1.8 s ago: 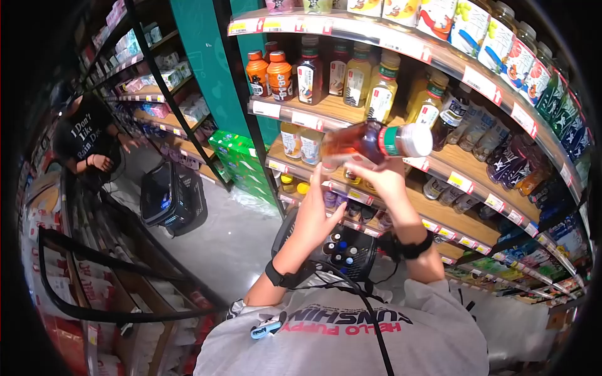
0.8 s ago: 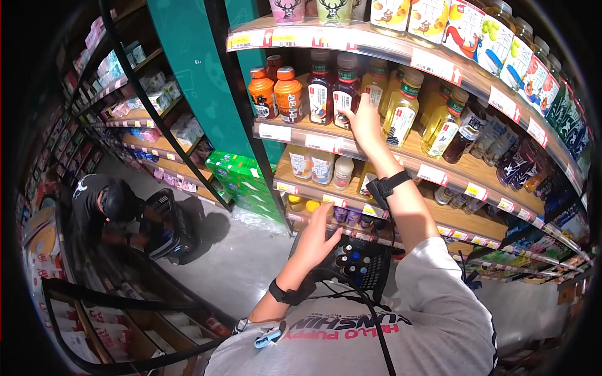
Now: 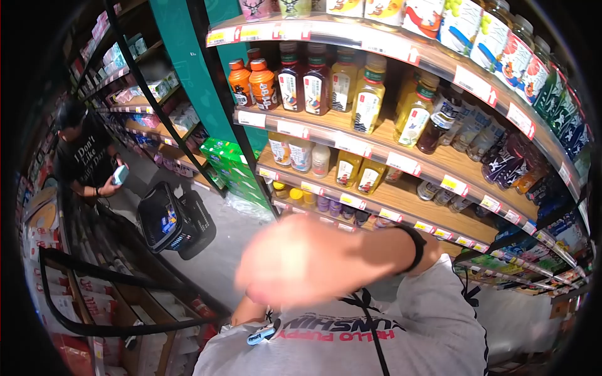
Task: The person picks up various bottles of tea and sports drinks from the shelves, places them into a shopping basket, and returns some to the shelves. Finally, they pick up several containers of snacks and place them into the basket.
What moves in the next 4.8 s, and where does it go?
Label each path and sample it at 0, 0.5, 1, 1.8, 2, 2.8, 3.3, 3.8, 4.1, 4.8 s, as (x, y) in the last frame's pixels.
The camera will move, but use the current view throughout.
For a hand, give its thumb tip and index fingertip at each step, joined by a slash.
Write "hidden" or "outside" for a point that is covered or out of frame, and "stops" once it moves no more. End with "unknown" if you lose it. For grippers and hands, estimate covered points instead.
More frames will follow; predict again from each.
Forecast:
left hand: (310, 235)/(305, 215) (353, 273)/(350, 256) (376, 291)/(373, 275) (388, 335)/(397, 319) outside outside/(460, 367) outside/(456, 372) (340, 265)/(340, 261) (306, 277)/(302, 269) (309, 277)/(304, 268)
right hand: (265, 303)/(254, 282) outside outside outside outside/(504, 375) (528, 370)/(520, 370) (516, 360)/(506, 365) (371, 261)/(369, 258) (347, 267)/(346, 267) (322, 252)/(323, 250)

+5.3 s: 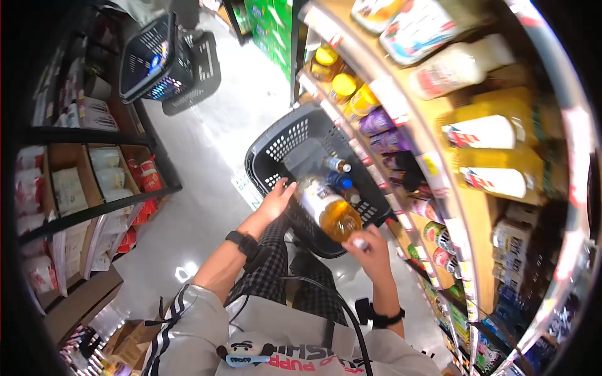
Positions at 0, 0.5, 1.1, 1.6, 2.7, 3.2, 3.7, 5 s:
large amber oolong tea bottle: (329, 211) outside outside (469, 356) (499, 303) (501, 303) (500, 302) hidden
left hand: (295, 184)/(288, 179) outside outside outside/(487, 347) (495, 333)/(514, 303) (498, 333)/(513, 302) (497, 316)/(501, 298) (304, 215)/(304, 208)
right hand: (346, 247)/(351, 243) outside unknown

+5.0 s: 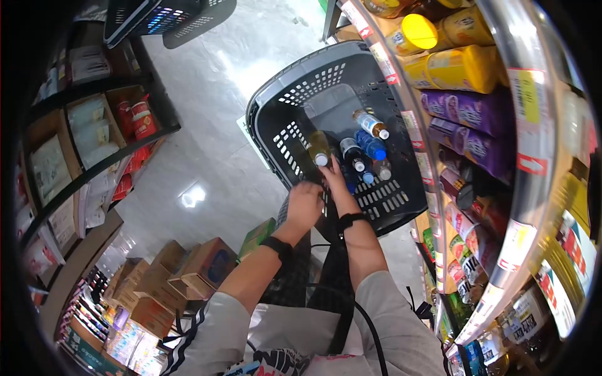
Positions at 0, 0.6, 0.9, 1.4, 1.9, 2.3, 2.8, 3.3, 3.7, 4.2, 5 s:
large yellow tea bottle with green neck band: (317, 148) (324, 151) (341, 214) outside hidden hidden outside outside outside (547, 321) (549, 307)
left hand: (318, 199)/(320, 189) (312, 189)/(315, 161) (310, 209)/(315, 161) outside unknown
right hand: (320, 165)/(327, 156) (323, 173)/(327, 168) (355, 271)/(359, 262) outside unknown

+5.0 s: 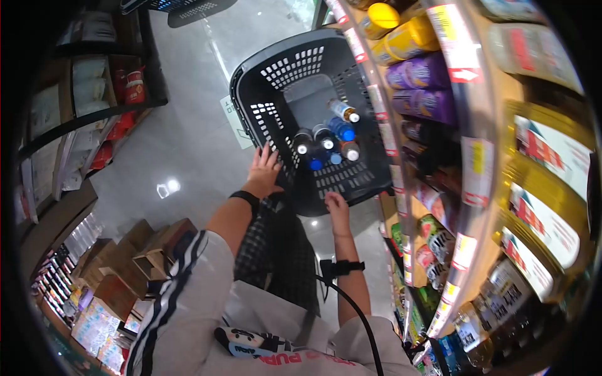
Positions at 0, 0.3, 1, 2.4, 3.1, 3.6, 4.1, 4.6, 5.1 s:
large amber oolong tea bottle: (302, 142) (302, 142) (299, 148) outside outside outside (484, 361) (482, 347) (484, 327)
left hand: (280, 187)/(282, 161) (281, 189)/(282, 165) (280, 183)/(284, 149) outside outside outside outside outside outside
right hand: (326, 198)/(326, 194) (303, 154)/(309, 148) (297, 163)/(302, 164) outside outside outside (476, 375)/(498, 364) (490, 360)/(503, 344) (489, 342)/(493, 329)

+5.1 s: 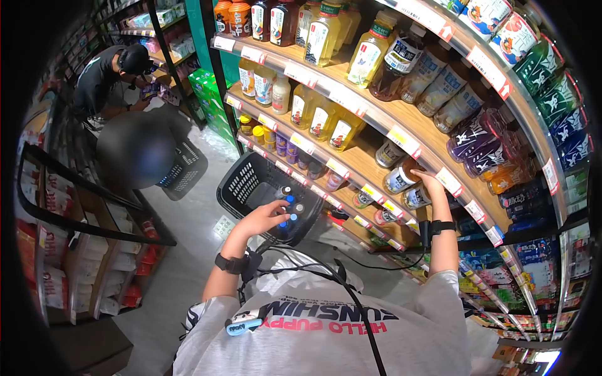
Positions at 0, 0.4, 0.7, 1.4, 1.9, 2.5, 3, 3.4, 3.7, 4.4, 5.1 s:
large dark oolong tea bottle: (282, 211) (282, 211) (282, 211) (282, 211) (278, 209) (279, 211) (278, 209) (315, 208) (344, 206) (368, 210) (385, 168)
left hand: (288, 218)/(288, 205) (283, 216)/(284, 206) (276, 221)/(276, 211) (274, 234)/(272, 228) (265, 231)/(266, 223) (267, 227)/(267, 219) (254, 192)/(265, 198) (275, 226)/(271, 187) (311, 242)/(293, 185) (335, 224)/(338, 190) (383, 177)/(386, 154)
right hand: (411, 172)/(413, 171) (415, 172)/(426, 165) (393, 178)/(402, 162) (295, 219)/(295, 216) (278, 208)/(280, 208) (276, 213)/(280, 212) (286, 209)/(287, 203) (373, 207)/(373, 195) (413, 204)/(404, 199) (404, 215)/(413, 211) (392, 181)/(395, 170)

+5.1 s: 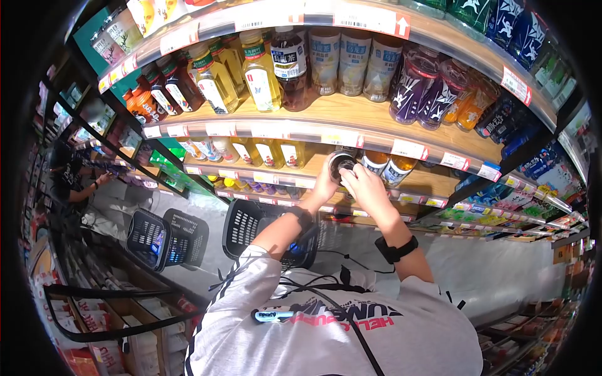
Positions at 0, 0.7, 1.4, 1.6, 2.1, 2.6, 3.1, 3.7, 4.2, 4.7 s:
left hand: (345, 176)/(336, 154) (350, 177)/(346, 151) (334, 178)/(325, 161) (285, 208)/(285, 205) (304, 289)/(295, 288) (299, 290)/(290, 286) (298, 289)/(288, 285) (291, 283)/(284, 282) (255, 257)/(253, 252) (258, 257)/(256, 252)
right hand: (347, 183)/(344, 172) (344, 167)/(339, 149) (345, 215)/(344, 206) (341, 242)/(340, 234) (314, 267)/(317, 256) (300, 260)/(308, 261) (303, 261)/(308, 263) (310, 263)/(316, 262) (303, 253)/(311, 255) (281, 228)/(281, 223)

